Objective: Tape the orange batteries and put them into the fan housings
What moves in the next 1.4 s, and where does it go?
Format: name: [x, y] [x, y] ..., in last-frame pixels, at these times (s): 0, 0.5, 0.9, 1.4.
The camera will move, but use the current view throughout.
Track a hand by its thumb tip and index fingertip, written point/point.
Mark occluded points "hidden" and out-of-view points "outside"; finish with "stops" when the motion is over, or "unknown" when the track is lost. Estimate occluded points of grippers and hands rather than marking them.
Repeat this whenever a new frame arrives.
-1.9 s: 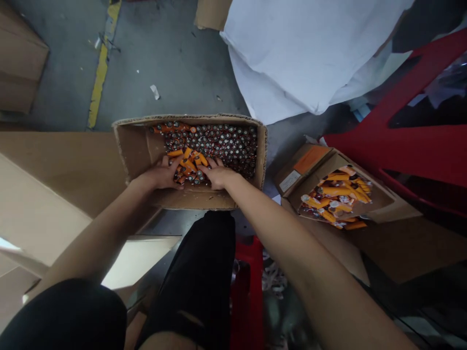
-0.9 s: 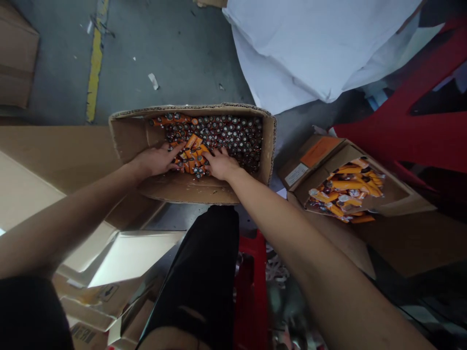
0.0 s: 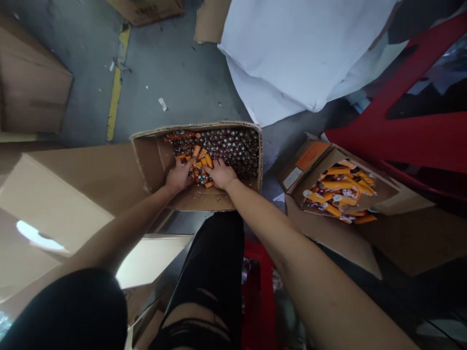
left hand: [195, 180]/[194, 159] [197, 181]/[201, 165] stops
right hand: [213, 183]/[202, 170] [210, 185]/[207, 171] [207, 186]/[203, 167] [201, 189]/[196, 170]

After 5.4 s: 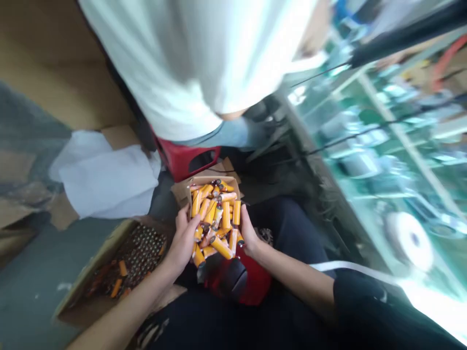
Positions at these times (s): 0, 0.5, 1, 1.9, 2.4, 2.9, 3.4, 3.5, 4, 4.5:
small cardboard tray of orange batteries: [215, 220] [418, 304] outside outside stops
roll of pale pink tape: hidden [434, 227] [434, 227] outside outside outside outside outside outside outside
right hand: [237, 205]/[217, 210] outside/[446, 291] outside outside outside outside outside outside outside outside

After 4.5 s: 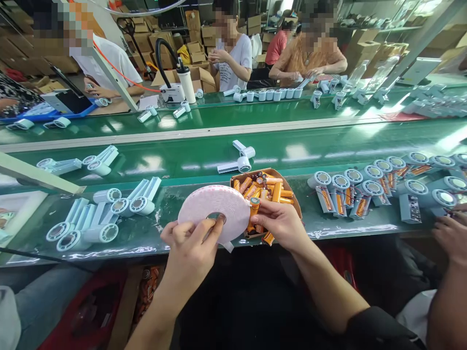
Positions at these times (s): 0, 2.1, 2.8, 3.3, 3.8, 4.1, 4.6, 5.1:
roll of pale pink tape: [214, 216] [177, 228] [177, 228] [177, 228] [177, 228] [182, 232] [187, 201] [199, 185]
orange battery: [252, 214] hidden [235, 143] [227, 156] [226, 155] [254, 149] stops
light blue fan housing: [244, 150] [276, 146] [243, 152] [220, 157] [222, 152] [247, 145] stops
left hand: [211, 230]/[223, 217] [276, 152]/[273, 149] unknown

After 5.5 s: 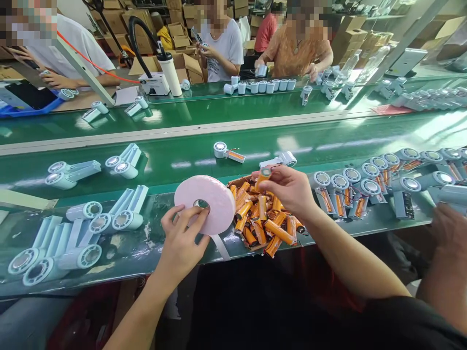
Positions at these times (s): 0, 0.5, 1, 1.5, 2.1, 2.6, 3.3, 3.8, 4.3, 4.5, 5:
roll of pale pink tape: [204, 204] [205, 199] [193, 212] [173, 215] [173, 215] [173, 215] [173, 215] [173, 215] [173, 215] [175, 215] [194, 204]
orange battery: [261, 181] [246, 200] [390, 125] [350, 211] [365, 214] [311, 185] [233, 151] [235, 159] [242, 148] stops
light blue fan housing: [279, 160] [279, 160] [279, 160] [293, 156] [225, 136] [218, 162] [225, 163] [231, 161] [228, 153] [237, 151] [237, 151]
left hand: [200, 225]/[208, 212] [199, 220]/[217, 202] [201, 236]/[199, 219] [282, 162]/[278, 155] [238, 131]/[236, 130] [219, 165]/[222, 162] [221, 161]/[222, 163] [227, 152]/[228, 155] [223, 161]/[222, 151] [182, 230]/[191, 210] [194, 223]/[193, 209]
right hand: [254, 185]/[253, 178] [246, 211]/[239, 186] [376, 135]/[374, 122] [360, 209]/[356, 199] [367, 211]/[368, 202] [303, 181]/[312, 160] [228, 150]/[227, 142] [233, 162]/[230, 158] [238, 154]/[235, 152] [283, 184]/[283, 191] [227, 277]/[219, 271]

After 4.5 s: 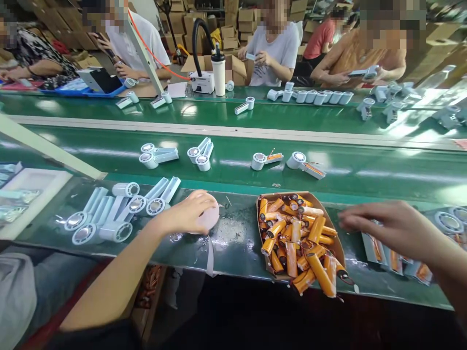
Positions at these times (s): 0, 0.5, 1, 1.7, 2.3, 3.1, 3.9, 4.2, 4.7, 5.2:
roll of pale pink tape: [203, 212] [232, 211] [220, 219] [252, 224] [213, 220] [213, 221] [213, 221] [213, 221] [210, 218] [240, 218]
orange battery: hidden hidden [342, 277] [322, 248] outside [334, 172] [256, 173] [288, 171] stops
orange battery: hidden hidden hidden hidden hidden hidden hidden hidden [363, 256] [299, 242]
light blue fan housing: [197, 150] [197, 150] [197, 150] [197, 150] [197, 150] [244, 167] [248, 169] [261, 163] [274, 166] [274, 166]
left hand: [206, 228]/[217, 211] [226, 230]/[232, 217] [221, 241]/[223, 222] [239, 242]/[261, 234] [215, 229]/[212, 214] [236, 169]/[239, 172] [252, 162]/[248, 159] [252, 158]/[251, 151] [195, 243]/[207, 223] [225, 237]/[246, 226]
right hand: [340, 216]/[333, 221] [258, 305]/[248, 294] [313, 262]/[312, 252] [295, 247]/[282, 229] outside [318, 178]/[321, 164] [245, 177]/[248, 172] [298, 204]/[286, 193] [352, 256]/[354, 239] [286, 255]/[289, 222]

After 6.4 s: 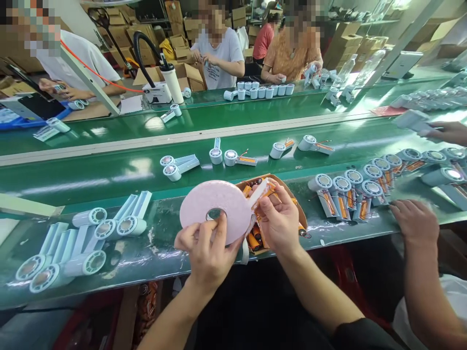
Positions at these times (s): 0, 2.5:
roll of pale pink tape: [215, 213] [182, 225]
orange battery: [258, 193] [252, 161]
light blue fan housing: [216, 152] [241, 175]
left hand: [237, 229]/[226, 210] [239, 175]/[239, 178]
right hand: [266, 191]/[270, 177] [247, 162]/[251, 157]

